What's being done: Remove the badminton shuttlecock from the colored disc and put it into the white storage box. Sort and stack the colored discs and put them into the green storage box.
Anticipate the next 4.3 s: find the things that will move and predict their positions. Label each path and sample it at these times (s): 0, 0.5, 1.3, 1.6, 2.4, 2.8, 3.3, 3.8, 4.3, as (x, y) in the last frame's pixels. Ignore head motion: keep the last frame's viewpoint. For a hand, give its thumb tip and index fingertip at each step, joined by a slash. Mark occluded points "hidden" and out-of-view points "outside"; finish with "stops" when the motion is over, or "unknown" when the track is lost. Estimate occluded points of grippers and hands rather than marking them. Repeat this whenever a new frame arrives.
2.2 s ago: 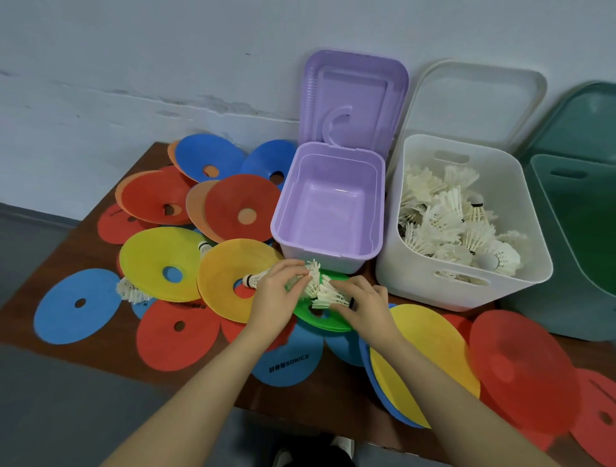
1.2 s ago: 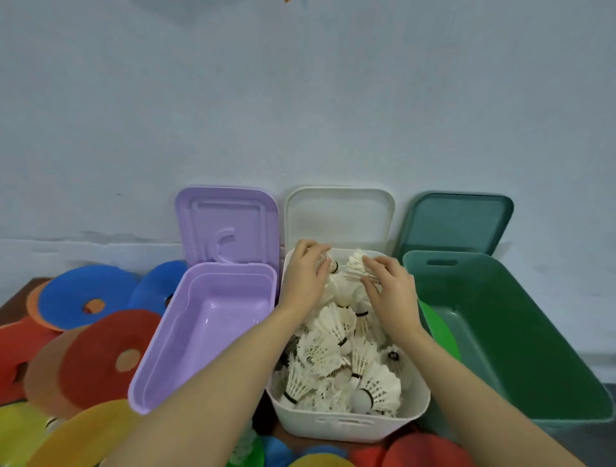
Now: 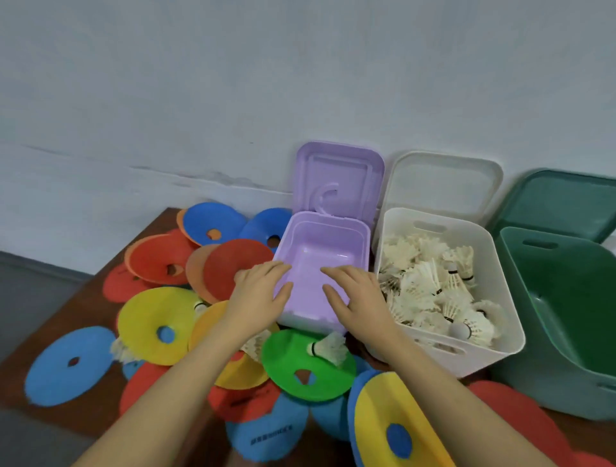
white shuttlecock: (256, 345) (256, 345) (249, 361) (233, 344) (402, 245) hidden hidden hidden hidden
white shuttlecock: (329, 349) (329, 349) (318, 352) (312, 344) (429, 257) hidden hidden hidden hidden
left hand: (293, 282)/(289, 269) (248, 337)/(255, 317) (253, 353)/(259, 337) (233, 338)/(241, 319) (405, 245)/(402, 229) (439, 264)/(437, 244) (420, 283)/(411, 256) (368, 255)/(354, 230) (202, 244)/(204, 228)
right hand: (325, 283)/(321, 270) (289, 345)/(301, 335) (305, 363)/(315, 333) (304, 354)/(301, 333) (445, 257)/(443, 237) (474, 280)/(474, 265) (453, 285)/(452, 264) (397, 265)/(392, 247) (234, 245)/(240, 237)

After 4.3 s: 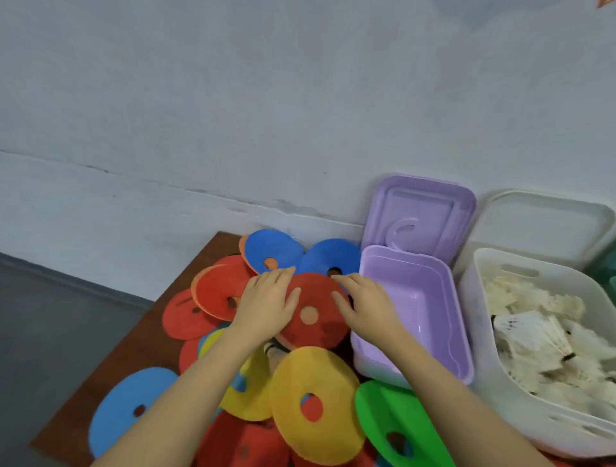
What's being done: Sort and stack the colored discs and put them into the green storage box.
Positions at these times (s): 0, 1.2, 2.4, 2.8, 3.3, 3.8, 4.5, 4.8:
blue disc cone: (331, 260) (331, 260) (303, 245) (268, 247) (267, 256) (238, 271) (230, 291) (234, 291)
blue disc cone nested on orange cone: (272, 252) (272, 252) (265, 254) (269, 287) (267, 291) hidden hidden hidden
red disc cone nested on orange cone: (221, 292) (221, 292) (221, 292) (221, 292) (221, 292) (221, 292) (219, 323) (224, 323)
left hand: (299, 289)/(291, 268) (261, 249)/(246, 230) (262, 244)/(252, 234) (258, 245)/(248, 241) (250, 252)/(242, 235) (215, 267)/(209, 248) (207, 286)/(202, 268) (210, 288)/(206, 271)
right hand: (334, 292)/(333, 280) (321, 268)/(339, 252) (284, 230)/(282, 234) (267, 228)/(268, 223) (289, 252)/(296, 237) (269, 262)/(270, 250) (252, 276)/(262, 264) (250, 295)/(275, 275)

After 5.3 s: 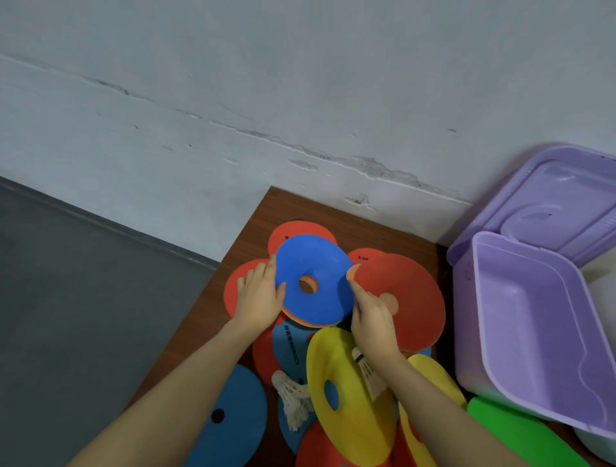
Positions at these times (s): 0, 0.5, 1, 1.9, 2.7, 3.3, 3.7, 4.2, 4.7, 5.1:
blue disc cone: (311, 280) (306, 273) (310, 272) (299, 261) (298, 255) (283, 236) (280, 235) (372, 196) outside outside
red disc cone nested on orange cone: (306, 323) (319, 312) (312, 320) hidden hidden hidden hidden hidden hidden hidden
red disc cone: (399, 301) (386, 269) (399, 265) (371, 274) (351, 298) (306, 281) (305, 281) (387, 259) (613, 360) outside
orange disc cone: (353, 275) (358, 287) (363, 300) (346, 299) (314, 316) (292, 328) (293, 329) (353, 312) hidden hidden
left hand: (283, 278)/(273, 249) (279, 271)/(267, 245) (302, 264)/(284, 240) (332, 249)/(325, 237) (327, 267)/(322, 246) (280, 264)/(264, 237) (277, 268)/(258, 242) (359, 243)/(340, 208) outside/(608, 311) outside
right hand: (357, 301)/(351, 273) (367, 269)/(365, 238) (392, 275)/(389, 260) (373, 291)/(363, 283) (383, 295)/(395, 278) (342, 271)/(350, 250) (342, 269)/(350, 248) (445, 268)/(459, 237) outside outside

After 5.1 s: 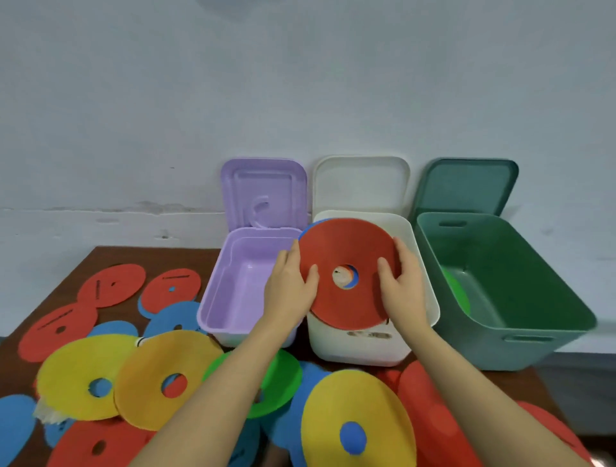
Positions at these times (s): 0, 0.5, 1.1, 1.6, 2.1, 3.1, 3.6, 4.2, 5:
blue disc cone: (310, 227) (424, 190) hidden hidden hidden hidden hidden hidden hidden
red disc cone: (347, 274) (455, 236) (473, 291) stops
red disc cone: (438, 414) (438, 414) (438, 414) (438, 414) (450, 415) (449, 410) (342, 429) (331, 448) (284, 401)
yellow disc cone: (356, 427) (356, 427) (356, 427) (356, 427) (356, 427) (356, 427) (356, 427) (334, 450) outside
blue disc cone: (296, 424) (296, 424) (296, 424) (296, 424) (296, 424) (296, 424) (296, 424) (296, 424) (262, 343)
left hand: (313, 263)/(295, 235) (427, 226)/(412, 198) (460, 254)/(443, 229) (473, 291)/(446, 275) (457, 416)/(432, 398) (435, 411)/(413, 370) outside/(282, 428) (305, 457)/(264, 426) (233, 393)/(224, 366)
right hand: (380, 258)/(393, 235) (498, 220)/(508, 202) (496, 263)/(497, 242) (503, 291)/(486, 279) (500, 410)/(491, 379) (523, 413)/(506, 381) (399, 435)/(396, 390) (380, 414)/(362, 389) (326, 380)/(318, 350)

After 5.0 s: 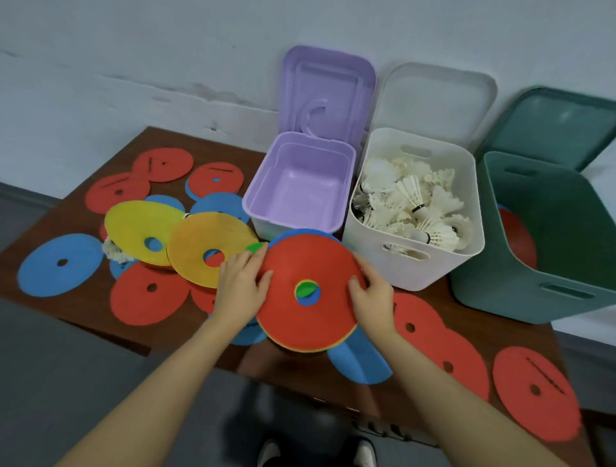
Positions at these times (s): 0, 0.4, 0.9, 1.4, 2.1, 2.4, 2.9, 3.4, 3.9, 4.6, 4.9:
red disc cone: (308, 292) (305, 290) (281, 301) (321, 326) (368, 225) (497, 190) (533, 239) (531, 253) stops
blue disc cone: (303, 232) (305, 242) (306, 254) (308, 265) hidden hidden hidden hidden hidden hidden hidden
green disc cone: (256, 248) (256, 248) (274, 249) (320, 271) (372, 151) (513, 113) (539, 191) hidden hidden hidden hidden
left hand: (270, 268)/(264, 245) (264, 272)/(242, 243) (238, 280)/(229, 253) (278, 311)/(276, 283) (326, 199)/(315, 166) (463, 156)/(455, 120) (528, 190)/(526, 160) (486, 184)/(465, 172) (318, 171)/(315, 165) (188, 243)/(177, 214) (174, 245)/(175, 215)
right hand: (354, 278)/(352, 253) (342, 271)/(344, 255) (309, 279)/(319, 263) (355, 304)/(363, 287) (420, 210)/(433, 180) (565, 177)/(590, 145) (601, 211)/(608, 196) (516, 198)/(513, 184) (362, 168)/(357, 162) (246, 258)/(262, 251) (240, 256)/(241, 242)

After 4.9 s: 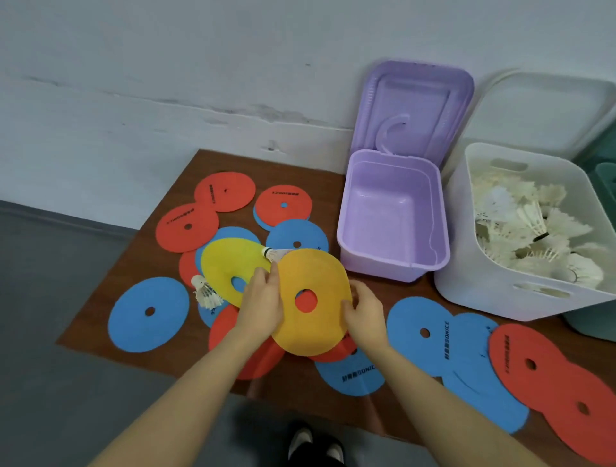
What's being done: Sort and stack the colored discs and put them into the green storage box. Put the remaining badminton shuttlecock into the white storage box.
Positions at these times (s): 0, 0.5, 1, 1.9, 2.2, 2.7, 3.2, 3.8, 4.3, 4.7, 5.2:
golden yellow disc cone: (308, 301) (259, 262) (253, 283) (324, 209) (461, 198) (614, 186) outside outside outside hidden hidden
lemon yellow disc cone: (233, 271) (233, 271) (237, 317) (307, 269) (463, 268) hidden hidden hidden hidden hidden hidden
left hand: (274, 290)/(271, 256) (206, 262)/(201, 233) (207, 261)/(202, 241) (276, 193)/(270, 163) (425, 185)/(417, 148) (599, 154)/(605, 112) outside outside (458, 262)/(430, 249) (289, 263)/(277, 246) (233, 250)/(216, 230)
right hand: (345, 298)/(342, 281) (294, 262)/(293, 241) (272, 287)/(285, 273) (373, 214)/(377, 184) (553, 192)/(553, 163) outside outside outside (520, 248)/(495, 230) (345, 246)/(335, 231) (272, 236)/(271, 214)

